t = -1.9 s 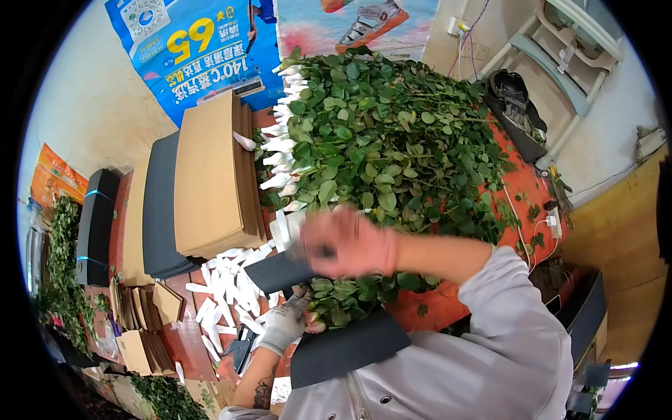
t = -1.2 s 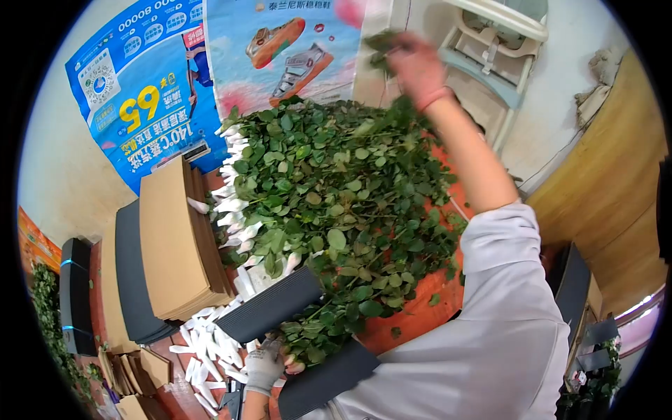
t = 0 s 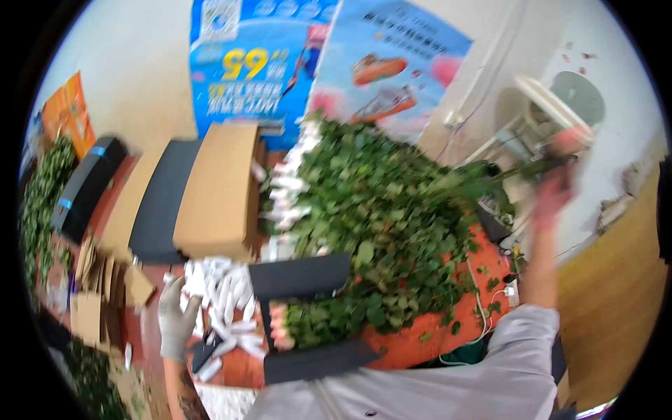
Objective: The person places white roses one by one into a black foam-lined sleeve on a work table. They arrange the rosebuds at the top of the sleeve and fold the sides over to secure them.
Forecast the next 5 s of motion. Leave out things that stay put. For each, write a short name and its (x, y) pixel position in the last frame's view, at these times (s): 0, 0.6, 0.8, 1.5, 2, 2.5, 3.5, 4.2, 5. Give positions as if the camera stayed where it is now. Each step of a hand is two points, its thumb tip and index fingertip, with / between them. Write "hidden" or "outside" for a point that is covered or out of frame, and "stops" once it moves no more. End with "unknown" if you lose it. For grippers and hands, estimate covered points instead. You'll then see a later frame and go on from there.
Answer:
long-stemmed pink rose: (514, 171) (310, 302) (293, 301) (290, 301) (288, 303) (296, 302) stops
left hand: (194, 298)/(186, 282) (297, 336)/(289, 313) (296, 338)/(288, 318) (293, 339)/(288, 321) (276, 312)/(279, 306) (274, 313)/(276, 308) (280, 313)/(287, 310) (282, 323)/(286, 310) (282, 337)/(284, 309)
right hand: (516, 178)/(527, 154) (313, 305)/(310, 300) (304, 312)/(293, 304) (298, 306)/(293, 300) (300, 309)/(295, 303) (301, 319)/(303, 317) (300, 323)/(299, 320) (303, 334)/(304, 329) (284, 345)/(287, 330)

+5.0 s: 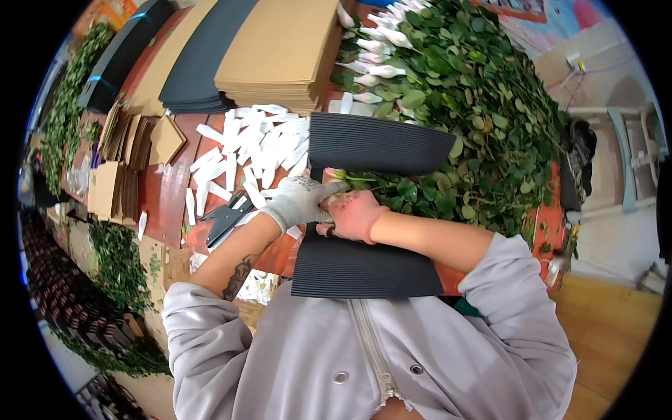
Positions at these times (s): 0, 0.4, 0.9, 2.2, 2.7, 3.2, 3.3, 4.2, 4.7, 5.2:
black corrugated wrapping sheet: (203, 47) (203, 47) (203, 47) outside (388, 119) (405, 127) (380, 162) (380, 143) (376, 130) (387, 123)
small brown cardboard piece: (166, 141) (166, 141) (166, 141) (166, 141) (166, 141) (166, 141) (166, 141) (165, 132) (151, 142) (336, 203)
left hand: (329, 221)/(341, 185) (270, 191)/(273, 179) (189, 82)/(164, 74) (140, 104)/(142, 89) (325, 206)/(321, 216) (320, 229)/(300, 233) (320, 230)/(295, 233) (174, 128)/(143, 133) (158, 153)/(149, 132) (298, 216)/(312, 199)
right hand: (328, 232)/(336, 211) (449, 229)/(439, 190) (455, 226)/(452, 197) (478, 206)/(430, 136) (419, 205)/(429, 188) (364, 233)/(345, 221) (359, 232)/(339, 215) (362, 235)/(345, 222) (360, 238)/(342, 220) (353, 207)/(346, 187)

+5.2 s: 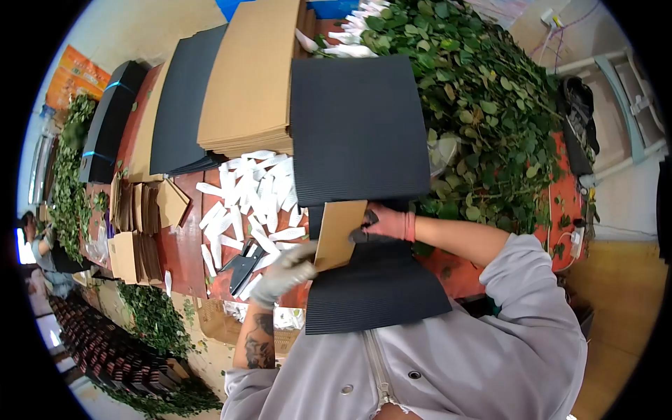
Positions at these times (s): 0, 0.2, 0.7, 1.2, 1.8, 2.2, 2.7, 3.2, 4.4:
black corrugated wrapping sheet: (376, 300) (376, 300) (376, 300) (376, 300) (348, 292) (369, 282) stops
black corrugated wrapping sheet: (362, 163) (362, 163) (362, 163) (362, 163) (362, 163) (364, 180) (365, 172) stops
small brown cardboard piece: (339, 234) (336, 236) (354, 236) (345, 234) (346, 232) (350, 236) stops
bunch of roses with white nets: hidden hidden hidden hidden hidden hidden (405, 72) (462, 44) (507, 48)
left hand: (302, 260)/(313, 239) (317, 248)/(303, 222) (326, 258)/(305, 223) (329, 254)/(325, 222) (345, 258)/(350, 225) (352, 263)/(354, 226) (373, 262)/(367, 234) (431, 42)/(420, 33) (419, 42)/(406, 29)
right hand: (355, 237)/(344, 218) (358, 242)/(346, 220) (363, 232)/(360, 237) (362, 232)/(369, 237) (381, 287)/(374, 260) (340, 176)/(342, 187) (395, 84)/(395, 73) (451, 41)/(458, 29) (502, 47)/(508, 35)

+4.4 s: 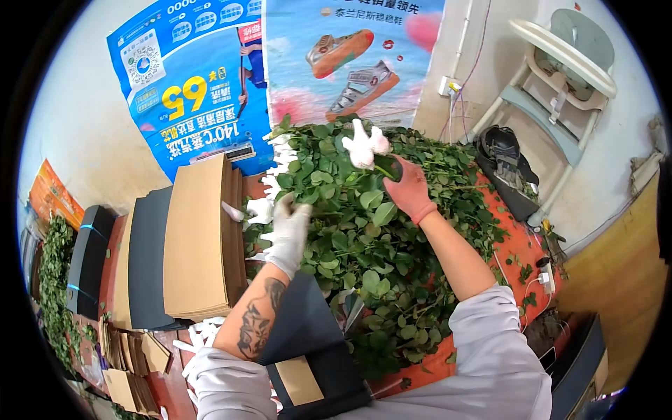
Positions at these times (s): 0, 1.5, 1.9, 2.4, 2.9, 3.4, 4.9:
bunch of roses with white nets: (388, 176) (350, 199) (479, 124) (645, 145) (346, 377) (327, 377) (328, 379)
left hand: (308, 210)/(298, 196) (282, 189)/(307, 189) (335, 269)/(321, 253) (335, 267)/(328, 235) (204, 302)/(205, 285) (275, 389)/(273, 378) (288, 387)/(286, 373)
right hand: (383, 179)/(387, 160) (347, 200)/(342, 177) (480, 122)/(481, 111) unknown

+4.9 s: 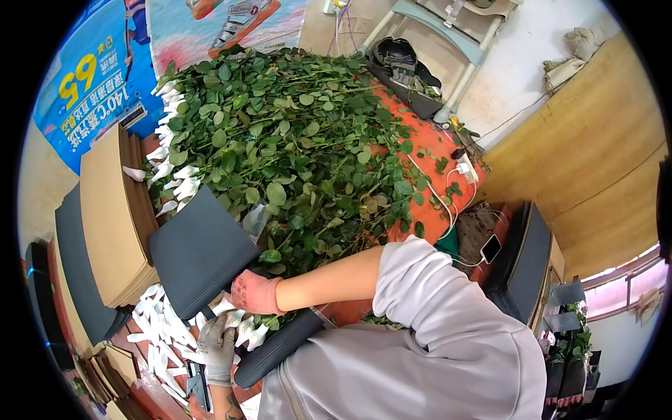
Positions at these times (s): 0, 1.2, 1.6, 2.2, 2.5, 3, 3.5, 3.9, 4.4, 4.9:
bunch of roses with white nets: (268, 310) (271, 307) (264, 299) (253, 309) (258, 302) (265, 289) (247, 302) (248, 308) stops
left hand: (232, 331)/(224, 317) (231, 323)/(217, 308) (218, 315)/(211, 306) (240, 338)/(233, 329) (242, 341)/(235, 327) (242, 349)/(239, 340) (236, 350)/(232, 347) (229, 365)/(228, 359) (242, 360)/(248, 359) (245, 364)/(247, 356)
right hand: (240, 299)/(226, 290) (379, 113)/(378, 94) (258, 300)/(243, 295) (254, 321)/(249, 321) (271, 325)/(273, 320) (266, 337)/(251, 329) (260, 329)/(262, 327) (266, 328)/(260, 325) (263, 331)/(252, 324) (258, 328)/(246, 320)

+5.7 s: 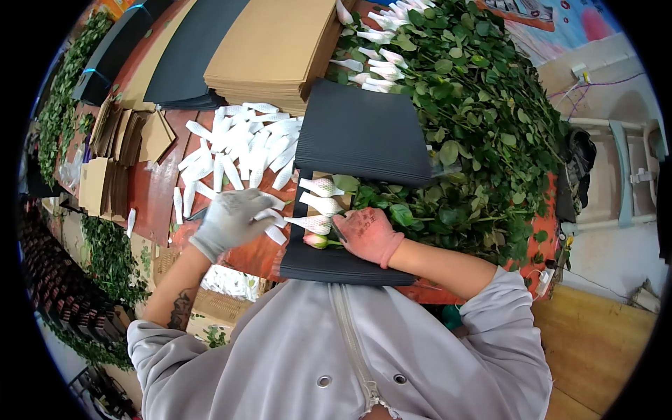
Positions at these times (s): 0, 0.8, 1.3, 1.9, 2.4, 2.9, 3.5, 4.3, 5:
long-stemmed pink rose: (330, 225) (331, 226) (328, 228) (328, 228) (328, 228) (326, 227) (355, 232) (393, 238) (422, 246)
left hand: (271, 218)/(273, 208) (311, 228)/(318, 217) (312, 231)/(319, 222) (291, 208)/(303, 200) (304, 212)/(326, 206) (305, 208)/(322, 205) (315, 217)/(322, 201) (344, 247)/(351, 209) (344, 243)/(352, 208)
right hand: (344, 228)/(341, 222) (350, 240)/(346, 222) (346, 226)/(342, 203) (349, 220)/(344, 199) (348, 230)/(343, 212) (344, 230)/(345, 218) (369, 236)/(355, 215) (400, 245)/(403, 209) (413, 249)/(422, 215)

